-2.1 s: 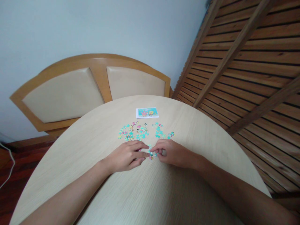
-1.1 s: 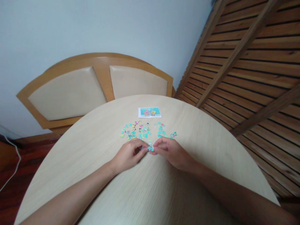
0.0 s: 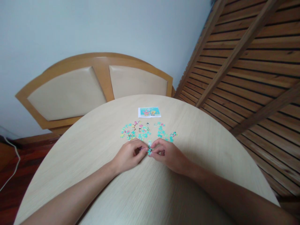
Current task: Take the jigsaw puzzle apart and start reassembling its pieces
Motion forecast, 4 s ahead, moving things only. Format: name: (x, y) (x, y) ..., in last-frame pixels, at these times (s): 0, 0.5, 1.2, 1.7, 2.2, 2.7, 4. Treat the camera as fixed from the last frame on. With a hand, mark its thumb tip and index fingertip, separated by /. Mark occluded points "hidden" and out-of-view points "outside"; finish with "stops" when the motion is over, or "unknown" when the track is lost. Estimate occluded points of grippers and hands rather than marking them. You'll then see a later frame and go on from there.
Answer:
partly assembled jigsaw section: (150, 151) (149, 148) (150, 155) (149, 156) (150, 156) stops
teal and white jigsaw piece: hidden (146, 147) (144, 147) (146, 148) (147, 147) (149, 148) (154, 151)
left hand: (148, 149)/(148, 153) (144, 145)/(145, 147) (142, 144)/(147, 142) (143, 146)/(141, 149) (143, 146)/(146, 145) (148, 149)/(147, 148) (146, 163)/(152, 159)
right hand: (151, 155)/(152, 150) (152, 152)/(149, 142) (149, 162)/(148, 152) (148, 163)/(149, 154) (150, 163)/(150, 153) (151, 152)/(148, 146) (157, 151)/(157, 154)

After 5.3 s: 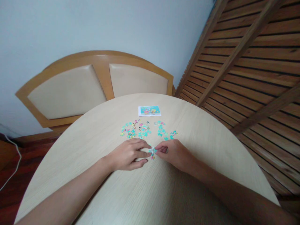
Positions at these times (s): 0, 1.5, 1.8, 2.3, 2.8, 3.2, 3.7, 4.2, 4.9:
partly assembled jigsaw section: (153, 154) (153, 154) (152, 153) (153, 147) (153, 147) (153, 147) (153, 147) (153, 147) (152, 145)
pink and blue jigsaw piece: (172, 133) (172, 133) (172, 133) (172, 133) (173, 134) (173, 135) (174, 135) (172, 135) (158, 147)
left hand: (146, 162)/(152, 158) (145, 160)/(153, 156) (145, 160)/(153, 155) (145, 156)/(153, 149) (145, 157)/(152, 152) (144, 157)/(151, 151) (145, 156)/(152, 152) (144, 156)/(152, 151) (145, 155)/(152, 147)
right hand: (157, 152)/(154, 153) (154, 152)/(153, 149) (155, 147)/(154, 147) (178, 129)/(176, 130) (174, 134)/(172, 133) (174, 137)/(174, 137) (175, 137)/(174, 135) (174, 137)/(170, 134) (160, 147)/(155, 147)

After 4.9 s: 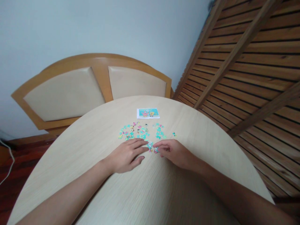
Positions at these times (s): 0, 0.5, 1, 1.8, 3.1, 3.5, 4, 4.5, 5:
pink and blue jigsaw piece: (156, 150) (154, 152) (152, 154) (152, 154) (152, 156) (152, 156) (152, 156) hidden hidden
pale teal jigsaw piece: hidden (154, 125) (154, 125) (154, 125) (154, 126) (156, 139) (159, 162) (156, 163) (154, 164)
left hand: (143, 157)/(150, 150) (143, 158)/(151, 150) (143, 158)/(151, 150) (143, 158)/(151, 150) (145, 164)/(153, 155) stops
right hand: (158, 150)/(154, 150) (154, 155)/(155, 152) (153, 157)/(151, 153) (155, 158)/(152, 158) (155, 135)/(152, 127) (161, 144)/(157, 144) (162, 164)/(160, 157) (158, 167)/(157, 161) (156, 168)/(156, 161)

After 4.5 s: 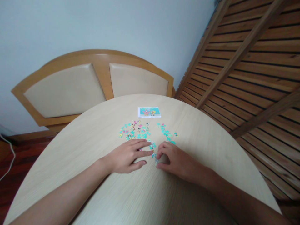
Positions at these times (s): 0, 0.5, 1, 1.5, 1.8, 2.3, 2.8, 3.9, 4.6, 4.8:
left hand: (145, 164)/(154, 154) (145, 164)/(154, 154) (145, 164)/(154, 154) (144, 165)/(154, 154) (144, 164)/(154, 154) (144, 164)/(154, 154) (144, 164)/(154, 155) (144, 164)/(153, 154) (144, 163)/(153, 155) (143, 156)/(149, 151)
right hand: (158, 167)/(158, 161) (156, 168)/(157, 161) (155, 164)/(155, 158) (156, 164)/(157, 161) (156, 164)/(153, 157) (156, 162)/(155, 158) (156, 163)/(157, 161) (158, 164)/(159, 159) (178, 133)/(178, 133) (175, 135)/(174, 134)

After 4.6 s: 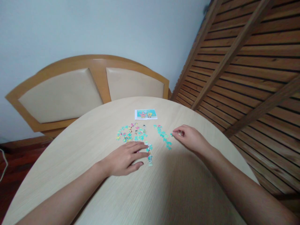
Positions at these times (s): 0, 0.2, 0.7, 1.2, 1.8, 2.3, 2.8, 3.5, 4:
pink jigsaw piece: hidden hidden (137, 151) (138, 153) (142, 154) stops
left hand: (142, 164)/(150, 156) (140, 157)/(146, 152) (133, 154)/(137, 148) (137, 155)/(140, 153) (142, 153)/(144, 154) (145, 152)/(147, 153) (146, 154)/(147, 154) (133, 139)/(134, 137) (130, 140)/(128, 128)
right hand: (174, 133)/(174, 133) (171, 136)/(170, 135) (166, 139)/(164, 132) (164, 139)/(161, 129) (155, 162)/(148, 149) (154, 167)/(146, 152) (154, 168)/(148, 155) (157, 168)/(148, 156) (157, 168)/(147, 155)

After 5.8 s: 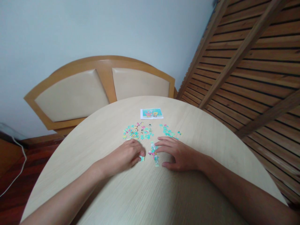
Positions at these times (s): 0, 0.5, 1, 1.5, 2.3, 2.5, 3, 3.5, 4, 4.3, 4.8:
partly assembled jigsaw section: (155, 155) (155, 155) (155, 155) (155, 156) (160, 161) (160, 161) (160, 161) (159, 160) (159, 159) (158, 155) (157, 154)
turquoise jigsaw piece: (142, 159) (149, 153) (156, 149) (159, 146) (159, 147) (159, 147) (159, 147) hidden hidden hidden hidden
left hand: (140, 156)/(144, 159) (150, 154)/(151, 155) (154, 152)/(152, 153) (157, 161)/(156, 148) (158, 168)/(162, 159) (158, 167)/(162, 160) (158, 166)/(161, 159) (157, 164)/(161, 156) (156, 162)/(160, 156) (156, 160)/(160, 152) (154, 161)/(158, 152)
right hand: (163, 166)/(155, 154) (160, 161)/(155, 152) (159, 151)/(160, 153) (160, 145)/(160, 145) (160, 146)/(159, 146) (160, 146)/(159, 147) (160, 148)/(159, 148) (163, 153)/(157, 149) (163, 154)/(156, 148) (162, 154)/(155, 146) (165, 146)/(159, 142)

